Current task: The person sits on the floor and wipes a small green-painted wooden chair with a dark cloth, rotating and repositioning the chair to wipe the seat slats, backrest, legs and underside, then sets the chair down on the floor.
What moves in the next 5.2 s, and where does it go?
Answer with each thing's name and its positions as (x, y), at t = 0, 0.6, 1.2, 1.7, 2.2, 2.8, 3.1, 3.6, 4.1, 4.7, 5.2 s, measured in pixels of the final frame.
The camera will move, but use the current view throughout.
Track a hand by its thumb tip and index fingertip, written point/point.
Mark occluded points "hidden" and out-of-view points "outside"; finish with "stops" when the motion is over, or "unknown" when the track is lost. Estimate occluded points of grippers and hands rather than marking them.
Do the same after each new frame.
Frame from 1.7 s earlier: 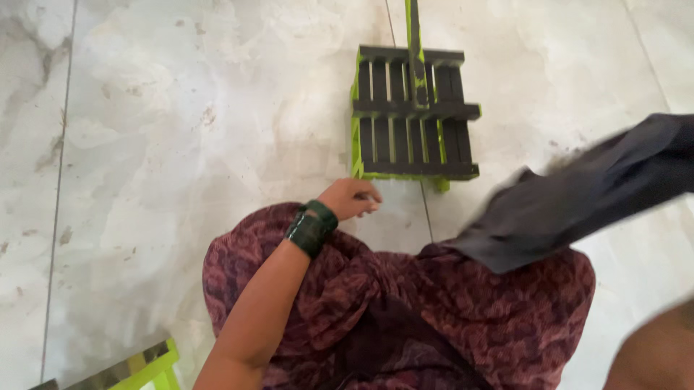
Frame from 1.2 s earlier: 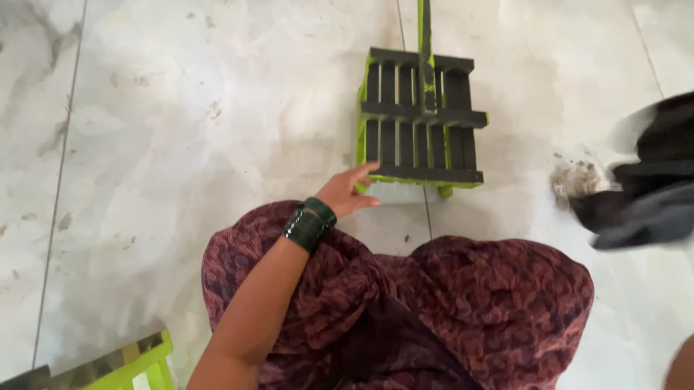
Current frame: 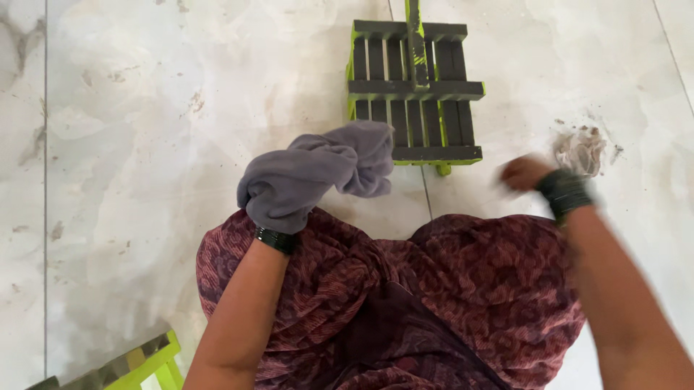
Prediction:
small green and black slatted wooden chair with long pole: (413, 93) (413, 93) (413, 93) (413, 93) (412, 95) (413, 94) (410, 97) (401, 94) (334, 94) stops
dark grey cloth: (317, 169) (318, 194) (384, 204) (453, 121) (391, 113) (387, 113) (450, 122) (467, 172) (355, 198) (403, 203) (399, 206)
left hand: (335, 157)/(341, 131) (344, 184)/(362, 166) (382, 195)/(386, 158) (368, 169)/(356, 126) (371, 167)/(363, 150) (373, 169)/(368, 152) (371, 170)/(365, 153) (350, 161)/(354, 140) (316, 144)/(270, 112) (312, 148)/(291, 116) (310, 150)/(293, 118)
right hand: (499, 186)/(495, 181) (366, 215)/(349, 179) (381, 218)/(391, 138) (483, 124)/(477, 96) (431, 126)/(408, 105) (428, 120)/(403, 103) (487, 140)/(472, 117) (469, 169)/(483, 151) (361, 211)/(358, 193) (463, 178)/(457, 169) (441, 183)/(447, 179)

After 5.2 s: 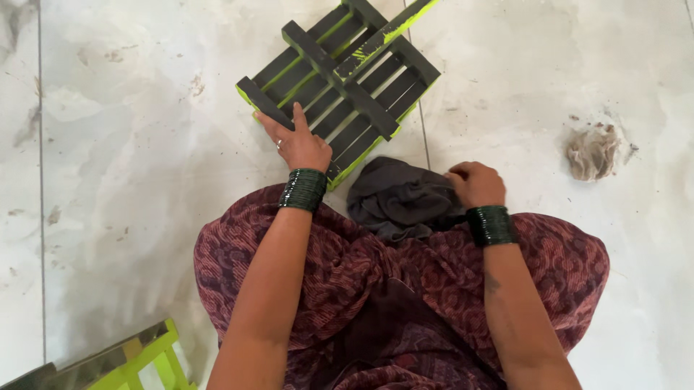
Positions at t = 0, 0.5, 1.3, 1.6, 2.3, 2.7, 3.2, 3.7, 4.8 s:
dark grey cloth: (402, 198) (408, 196) (420, 140) (413, 155) (415, 148) (414, 152) (429, 178) (444, 198) (353, 165)
left hand: (314, 138)/(296, 105) (317, 137)/(301, 105) (325, 139)/(308, 105) (327, 145)/(310, 108) (328, 143)/(313, 106) (328, 143)/(313, 104) (324, 141)/(318, 98) (315, 135)/(311, 96) (321, 118)/(284, 89)
right hand: (447, 177)/(453, 173) (464, 179)/(464, 179) (439, 51)/(446, 47) (395, 84)/(399, 56) (424, 90)/(425, 59) (420, 102)/(424, 80) (456, 183)/(467, 158) (498, 189)/(496, 183) (301, 85)/(298, 39)

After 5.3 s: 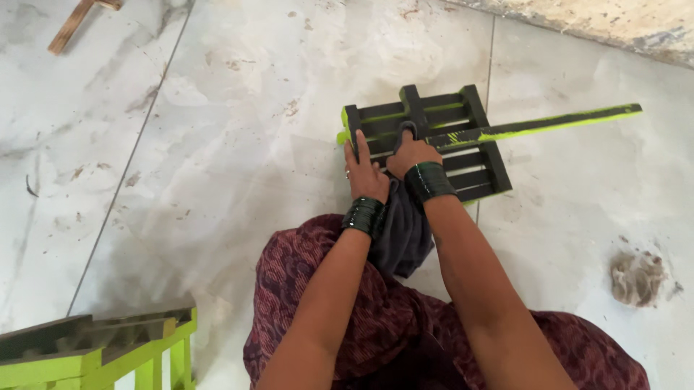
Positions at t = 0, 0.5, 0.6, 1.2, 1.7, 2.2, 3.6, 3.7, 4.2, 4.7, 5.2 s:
small green and black slatted wooden chair with long pole: (425, 149) (425, 150) (424, 150) (421, 152) (423, 152) (420, 153) (426, 154) (425, 154) (416, 166) (419, 169) (421, 170)
dark grey cloth: (402, 227) (404, 262) (413, 271) (407, 231) (454, 243) (423, 254) (422, 253) (422, 252) (420, 260) (378, 212) (376, 216)
left hand: (372, 167)/(357, 130) (372, 165)/(357, 130) (372, 164)/(357, 129) (371, 162)/(354, 128) (374, 177)/(366, 138) (410, 184)/(397, 131) (381, 145)/(366, 106) (371, 135)/(346, 99) (350, 114)/(340, 118) (338, 102)/(344, 116) (338, 105)/(341, 111)
right hand: (391, 160)/(411, 126) (429, 249)/(438, 212) (440, 268)/(445, 231) (402, 178)/(429, 163) (490, 224)/(500, 210) (431, 212)/(448, 182) (435, 211)/(452, 181) (434, 214)/(451, 184) (432, 238)/(434, 213) (361, 122)/(363, 108) (355, 133)/(352, 117)

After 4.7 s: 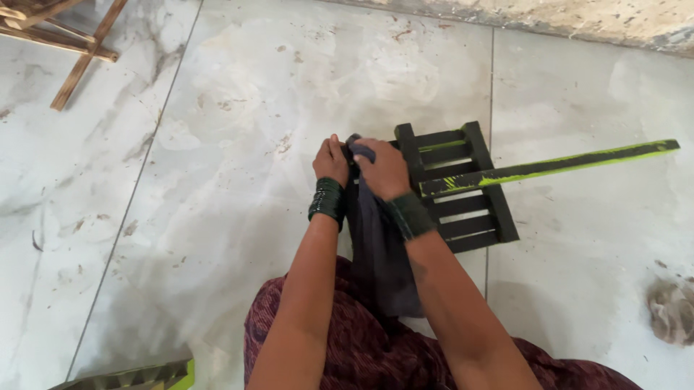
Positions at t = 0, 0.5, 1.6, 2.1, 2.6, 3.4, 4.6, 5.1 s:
small green and black slatted wooden chair with long pole: (424, 193) (425, 194) (399, 186) (394, 176) (396, 178) (412, 177) stops
dark grey cloth: (381, 244) (381, 245) (402, 303) (410, 268) (398, 269) (405, 277) (438, 275) (440, 288)
left hand: (334, 130)/(342, 142) (334, 133)/(339, 138) (336, 153)/(316, 118) (341, 187)/(317, 151) (345, 179)/(320, 146) (351, 173)/(337, 140) (348, 177)/(335, 145) (348, 178)/(335, 148)
right hand: (357, 152)/(359, 137) (354, 160)/(350, 143) (436, 304)/(446, 286) (432, 252)/(457, 223) (401, 269)/(423, 245) (374, 272)/(362, 264) (436, 255)/(456, 230) (389, 286)/(387, 252)

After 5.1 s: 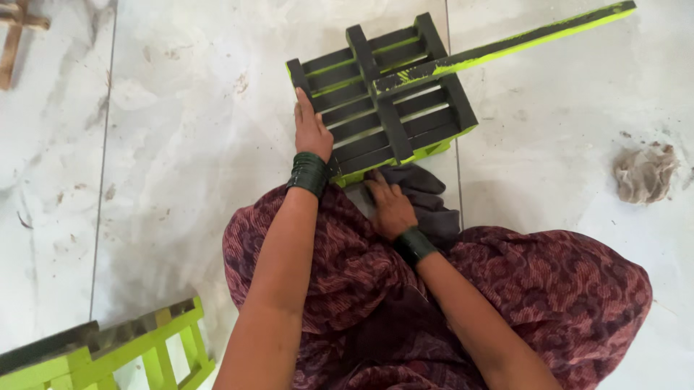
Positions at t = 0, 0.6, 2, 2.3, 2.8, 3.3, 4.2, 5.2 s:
small green and black slatted wooden chair with long pole: (381, 99) (383, 99) (385, 101) (385, 100) (382, 101) (377, 102) (416, 100) (375, 84)
dark grey cloth: (423, 203) (425, 206) (426, 217) (422, 219) (420, 221) (413, 226) (467, 185) (428, 170)
left hand: (317, 113)/(298, 84) (318, 112)/(297, 79) (323, 112)/(302, 84) (324, 114)/(301, 83) (322, 116)/(299, 86) (315, 116)/(294, 89) (355, 113)/(329, 82) (367, 90)/(343, 44)
right hand: (375, 211)/(367, 179) (386, 211)/(383, 186) (366, 189)/(383, 173) (378, 215)/(396, 192) (383, 217)/(400, 192) (411, 204)/(431, 182) (483, 159)/(496, 141) (420, 144)/(437, 107)

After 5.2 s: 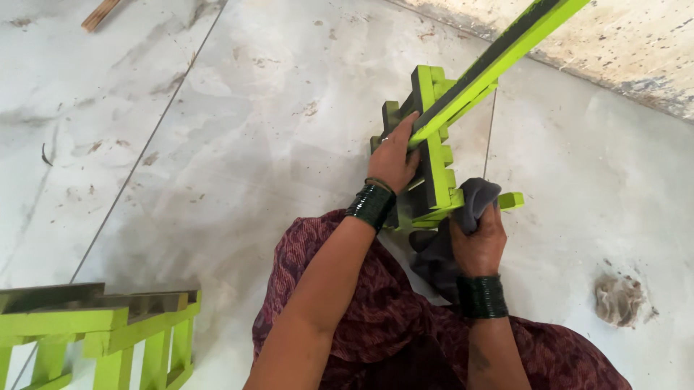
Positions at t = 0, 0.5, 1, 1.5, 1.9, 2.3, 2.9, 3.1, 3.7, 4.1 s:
small green and black slatted wooden chair with long pole: (428, 152) (425, 155) (417, 157) (417, 163) (435, 172) (447, 183) (450, 177) (445, 177) (452, 178) (455, 178)
dark grey cloth: (450, 238) (444, 238) (463, 248) (457, 246) (416, 251) (443, 278) (482, 282) (448, 291) (448, 272) (436, 242)
left hand: (416, 154)/(412, 111) (390, 146)/(397, 113) (354, 133)/(374, 124) (406, 141)/(389, 113) (390, 146)/(401, 144) (404, 145)/(415, 147) (396, 141)/(407, 140) (392, 139)/(402, 139) (399, 147)/(421, 137) (415, 145)/(431, 138)
right hand: (451, 214)/(476, 189) (445, 213)/(467, 192) (483, 223)/(507, 207) (460, 233)/(465, 216) (402, 258)/(412, 237) (514, 290)/(488, 275) (564, 321)/(533, 298) (513, 306)/(509, 295) (425, 269)/(431, 263) (467, 227)/(470, 222)

